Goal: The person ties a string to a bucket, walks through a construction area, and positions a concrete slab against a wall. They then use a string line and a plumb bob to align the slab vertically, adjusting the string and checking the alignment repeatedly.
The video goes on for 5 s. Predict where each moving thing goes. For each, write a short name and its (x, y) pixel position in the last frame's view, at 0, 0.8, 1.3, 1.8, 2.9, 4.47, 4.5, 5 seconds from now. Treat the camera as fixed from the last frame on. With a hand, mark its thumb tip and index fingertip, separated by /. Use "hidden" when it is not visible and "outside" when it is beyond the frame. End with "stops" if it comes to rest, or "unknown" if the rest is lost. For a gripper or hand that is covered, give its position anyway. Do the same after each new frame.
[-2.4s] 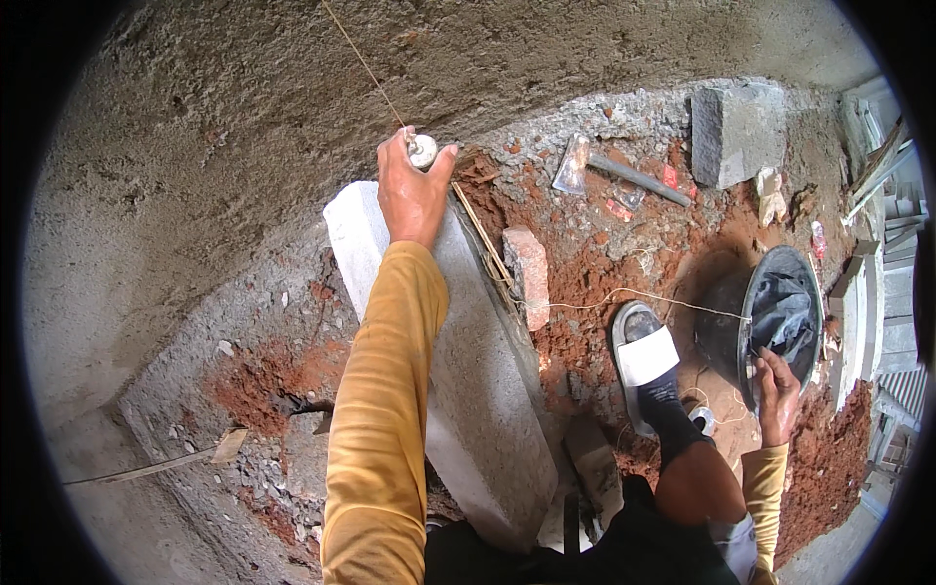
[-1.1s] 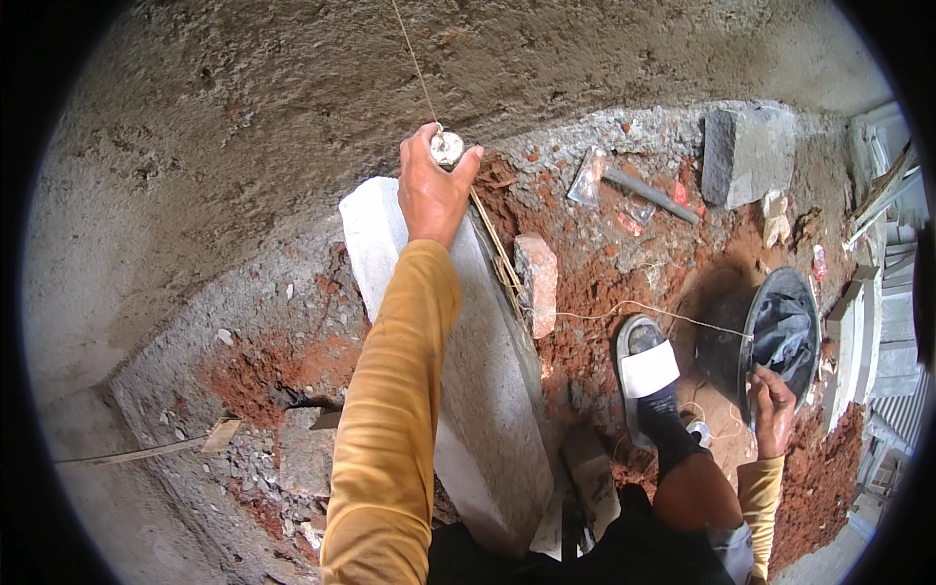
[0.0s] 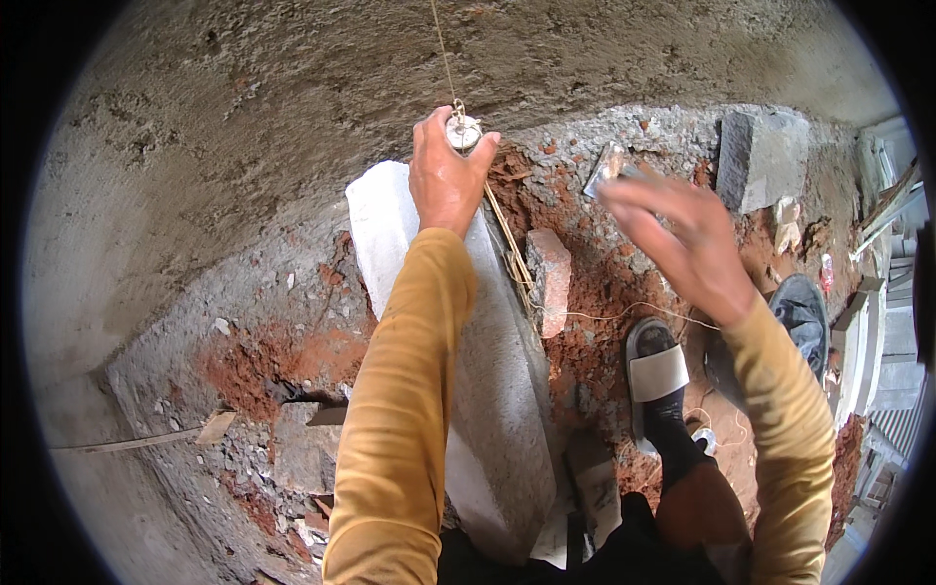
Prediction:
right hand: (625, 219)/(608, 195) (481, 115)/(474, 103) (482, 104)/(485, 99) (470, 121)/(472, 120) stops

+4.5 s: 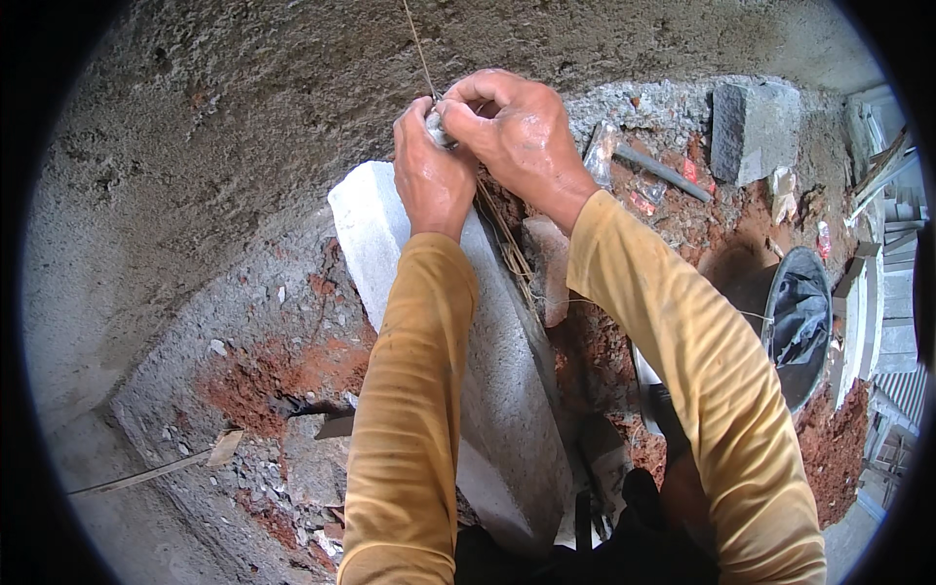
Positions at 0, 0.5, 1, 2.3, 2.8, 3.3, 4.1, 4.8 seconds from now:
white plumb bob: hidden (437, 125) hidden (412, 166) (419, 161) (407, 162) (403, 163) (418, 171)
hatchet with grey handle: (641, 162) (641, 162) (641, 162) (641, 162) (619, 147) (624, 159) (514, 115) (575, 149)
plumb line string: hidden (420, 44) hidden (228, 43) (212, 54) (213, 68) (203, 70) (180, 134)
right hand: (451, 107)/(454, 106) (448, 105)/(452, 102) (446, 100)/(451, 94) (433, 104)/(438, 104) (631, 161)/(631, 145) (641, 175)/(640, 163) (541, 137)/(540, 114) (594, 166)/(589, 155)

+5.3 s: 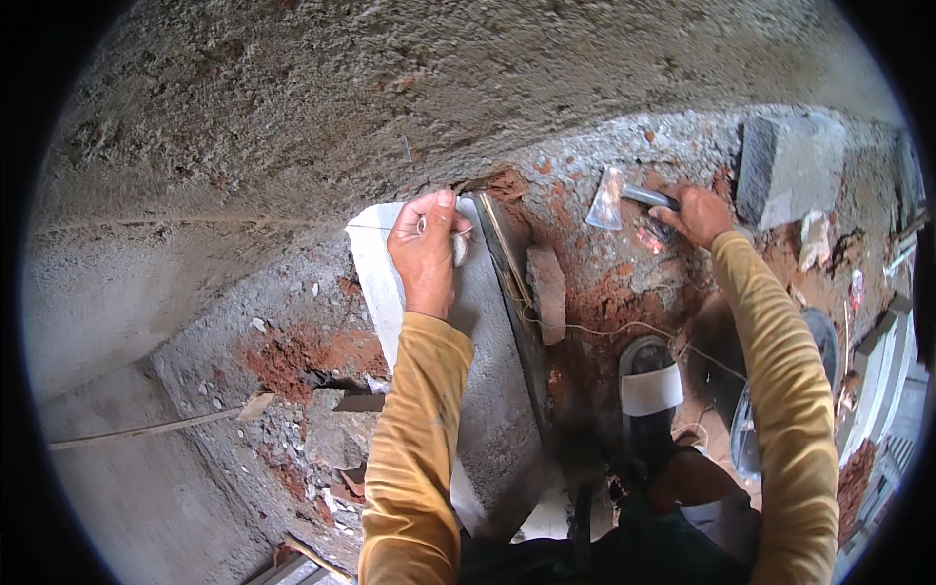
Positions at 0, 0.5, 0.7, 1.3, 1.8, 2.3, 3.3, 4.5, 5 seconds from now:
plumb line string: (219, 221) (274, 161) (395, 177) (353, 182) (483, 187) (462, 194) (473, 195) (433, 72) (394, 73)
string tied to bucket: (636, 323) (636, 323) (636, 323) (682, 348) (696, 355) (710, 392) (701, 381) (578, 330) (505, 301)
left hand: (447, 194)/(448, 199) (492, 305)/(487, 263) (503, 332)/(492, 279) (516, 346)/(500, 285) (503, 346)/(507, 335) (458, 376)/(464, 349) (477, 366)/(468, 322) (369, 330)/(364, 325) (376, 327)/(370, 323)
right hand: (656, 209)/(667, 193) (501, 348)/(489, 311) (498, 367)/(482, 340) (505, 349)/(499, 331) (532, 335)/(523, 310) (504, 397)/(502, 369) (526, 362)/(533, 353) (445, 159)/(451, 158) (430, 153)/(431, 155)

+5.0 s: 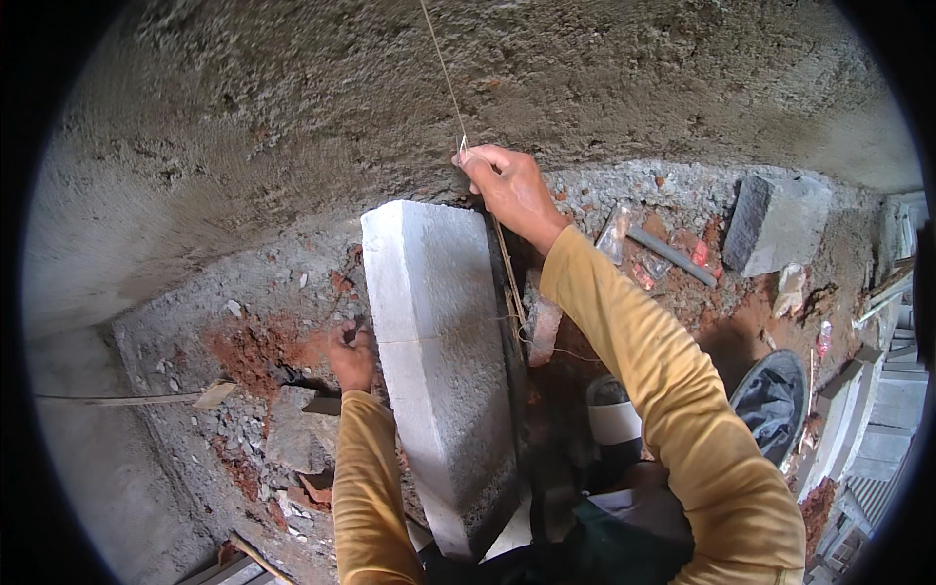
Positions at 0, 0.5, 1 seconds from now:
plumb line string: (445, 73) (477, 83) (425, 70)
string tied to bucket: (497, 319) (534, 342) (534, 342)
left hand: (359, 329)/(353, 324) (297, 320)/(304, 314) (467, 170)/(449, 164)

